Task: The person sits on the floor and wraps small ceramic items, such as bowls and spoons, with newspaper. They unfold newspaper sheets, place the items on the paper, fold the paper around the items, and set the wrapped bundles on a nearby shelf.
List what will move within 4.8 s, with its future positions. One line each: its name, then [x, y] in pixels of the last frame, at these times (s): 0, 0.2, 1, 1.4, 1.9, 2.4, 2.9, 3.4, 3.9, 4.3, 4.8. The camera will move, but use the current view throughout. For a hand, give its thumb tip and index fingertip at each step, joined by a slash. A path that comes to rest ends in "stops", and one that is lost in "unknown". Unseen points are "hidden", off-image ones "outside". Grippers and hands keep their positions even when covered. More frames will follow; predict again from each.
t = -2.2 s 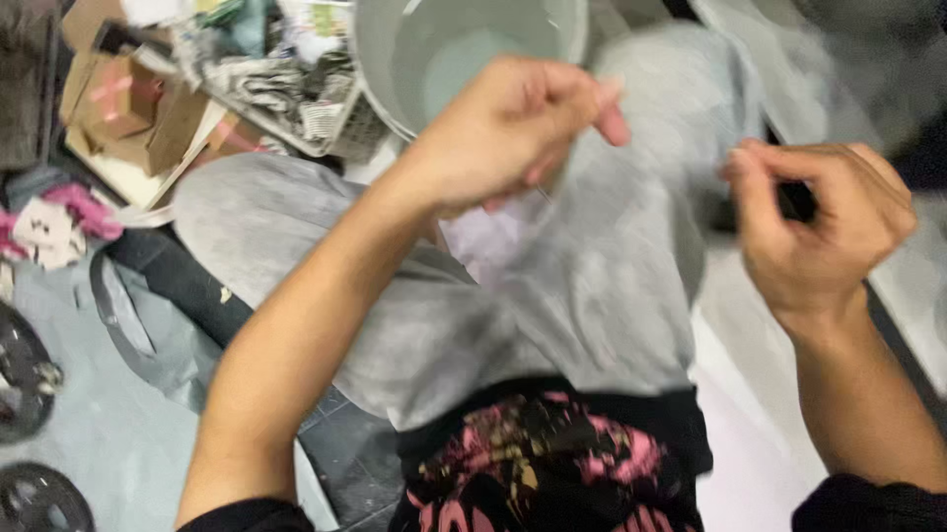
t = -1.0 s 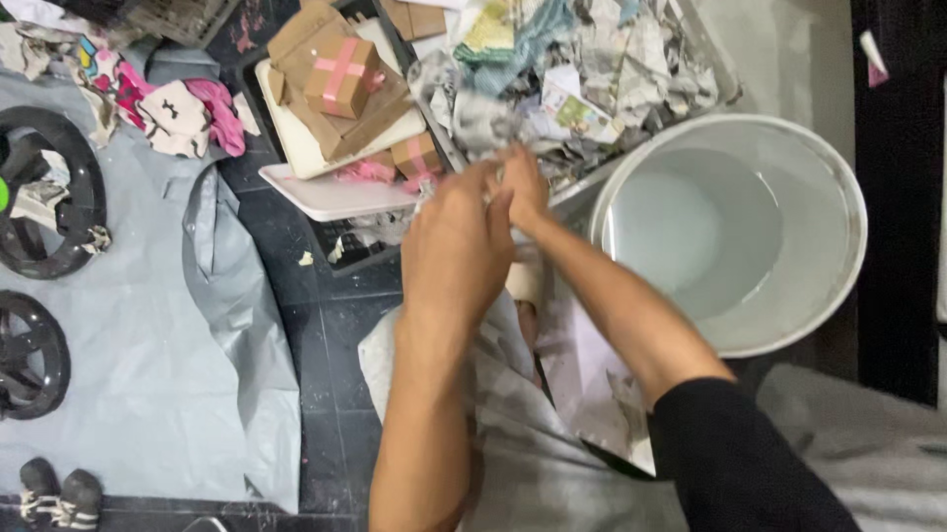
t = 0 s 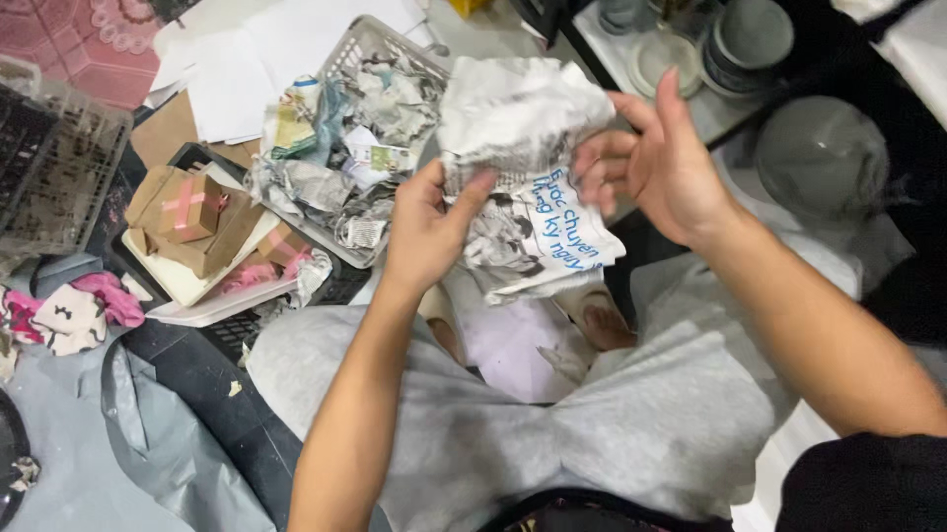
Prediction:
large newspaper sheet: [521, 174] [596, 229] [685, 189] [710, 203] [692, 174] [568, 286] [596, 303] [625, 252] [590, 273] [590, 336] [627, 351]
left hand: [492, 189]/[495, 160] [561, 205]/[568, 185] [595, 238]/[585, 186] [615, 256]/[590, 183] [523, 245]/[476, 157] [428, 399]/[420, 358] [464, 335]/[440, 304] [386, 258]/[382, 246] [385, 235]/[386, 242] [453, 262]/[420, 192] outside/[680, 458]
right hand: [640, 97]/[580, 110] [669, 221]/[661, 178] [783, 205]/[767, 186] [801, 218]/[791, 192] [875, 227]/[840, 200] [738, 325]/[753, 308] [757, 339]/[774, 340] [813, 280]/[841, 240] [768, 405]/[782, 396] [747, 400]/[753, 400] [827, 197]/[790, 201]

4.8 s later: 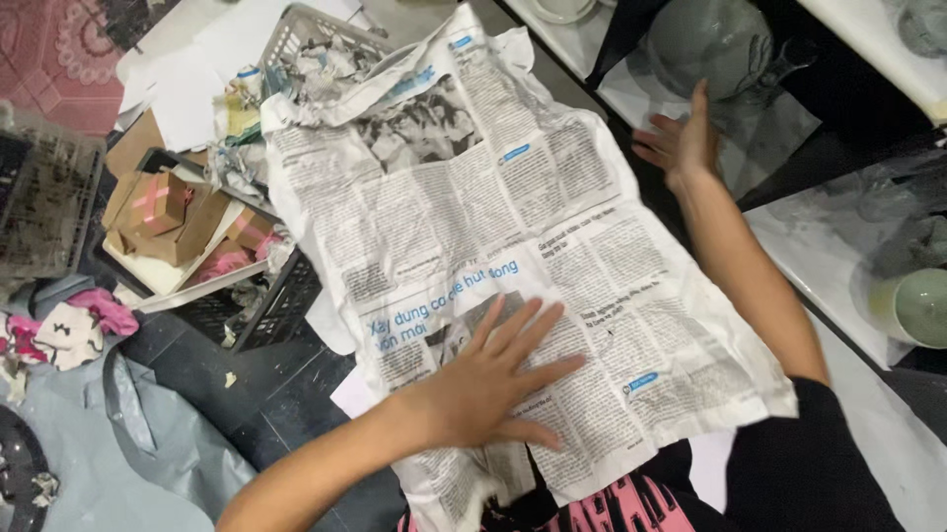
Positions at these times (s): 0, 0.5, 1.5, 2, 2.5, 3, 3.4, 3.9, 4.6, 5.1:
large newspaper sheet: [503, 259] [501, 262] [498, 327] [546, 288] [509, 280] [508, 251] [497, 277] [491, 289] [499, 294] [501, 298]
white ceramic bowl with blue pattern: [709, 46] [698, 65] [447, 243] [444, 252] [438, 269] [442, 306] hidden hidden hidden hidden
left hand: [548, 446]/[576, 347] [537, 438]/[554, 373] [364, 289]/[362, 271] [421, 256]/[364, 218] [423, 257]/[425, 225] [415, 263]/[431, 243] [433, 252]/[416, 208] [448, 240]/[472, 209] [437, 328]/[460, 259] [418, 367]/[451, 295]
right hand: [701, 91]/[681, 107] [694, 99]/[676, 98] [534, 237]/[529, 240] [578, 197]/[595, 142] [518, 265]/[513, 254] [522, 224]/[511, 162] [482, 239]/[475, 196] [487, 251]/[465, 234] [505, 267]/[495, 243] [572, 249]/[562, 240]

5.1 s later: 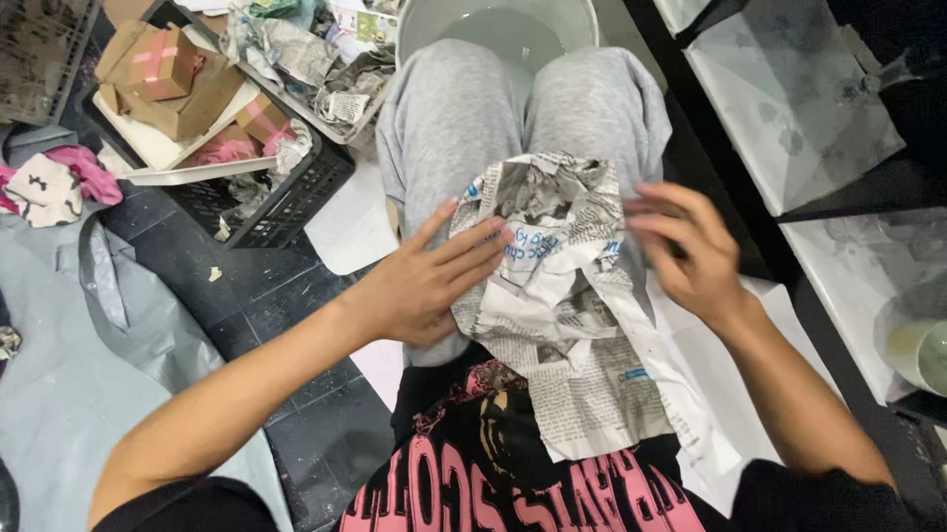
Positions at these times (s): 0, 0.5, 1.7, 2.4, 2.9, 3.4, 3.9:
large newspaper sheet: [550, 266] [558, 242] [544, 204] [544, 196] [562, 289] [627, 280] [808, 157]
left hand: [446, 316]/[500, 251] [511, 292]/[505, 263] [542, 270]/[580, 224] [525, 294]/[535, 264] [498, 349]/[516, 281] [633, 337]/[587, 279] [757, 181]/[784, 135]
right hand: [638, 233]/[633, 222] [597, 327]/[592, 286] [581, 268]/[591, 247] [584, 250]/[570, 237] [607, 363]/[614, 340] [632, 356]/[615, 300] [760, 249]/[753, 203]

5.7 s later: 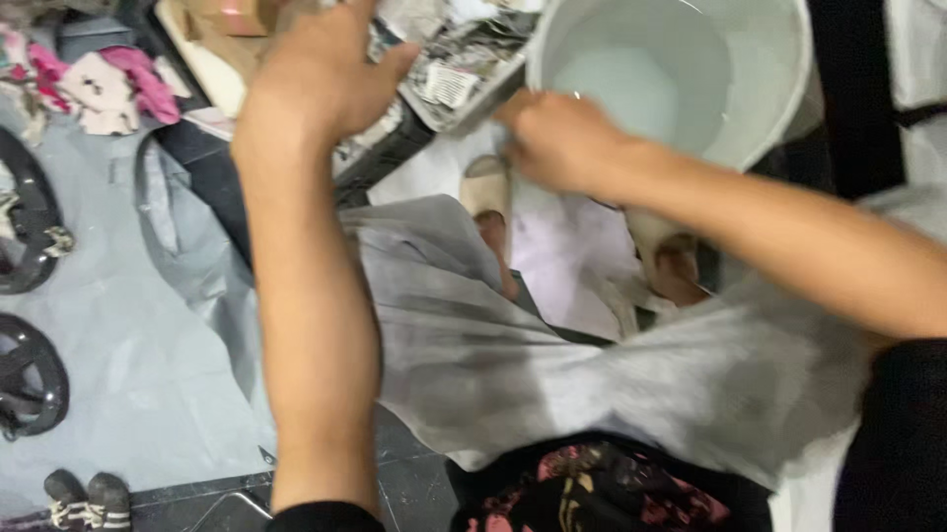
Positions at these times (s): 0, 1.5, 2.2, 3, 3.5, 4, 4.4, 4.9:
left hand: [414, 46]/outside outside outside outside outside outside outside outside

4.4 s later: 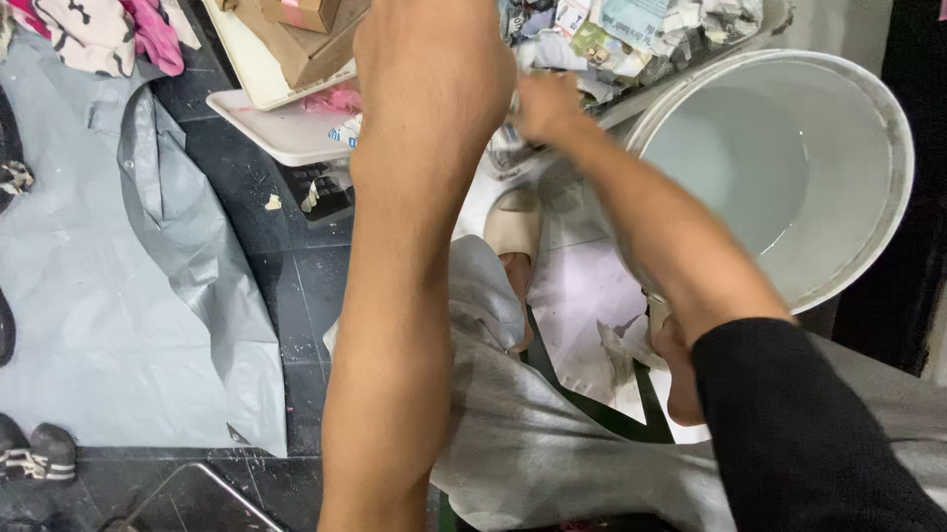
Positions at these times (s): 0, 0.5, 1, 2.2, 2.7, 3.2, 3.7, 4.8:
small torn newspaper sheet: hidden [583, 36] [635, 47] outside [790, 507] outside [844, 500] outside
right hand: [514, 118]/[517, 76] [589, 22]/[590, 5] [647, 33]/[662, 3] outside outside outside/[865, 511] outside outside

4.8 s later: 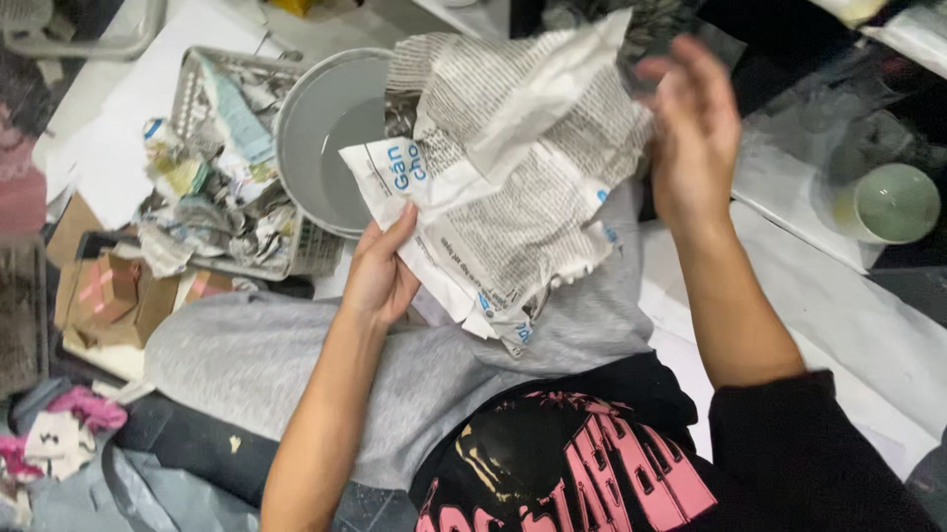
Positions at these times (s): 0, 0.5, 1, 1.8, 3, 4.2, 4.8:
small torn newspaper sheet: [503, 177] [545, 185] [529, 183] [541, 174] [444, 190] [338, 156] [308, 164]
left hand: [407, 208]/[426, 187] [443, 213]/[458, 190] [419, 195]/[452, 187] [418, 219]/[450, 196] [401, 219]/[404, 191] [371, 209]/[357, 179] [320, 202]/[338, 184]
right hand: [663, 106]/[682, 62] [697, 6]/outside [696, 14]/[715, 6] [450, 201]/[456, 196] [380, 197]/[365, 175] [367, 196]/[371, 153] [398, 206]/[366, 169]

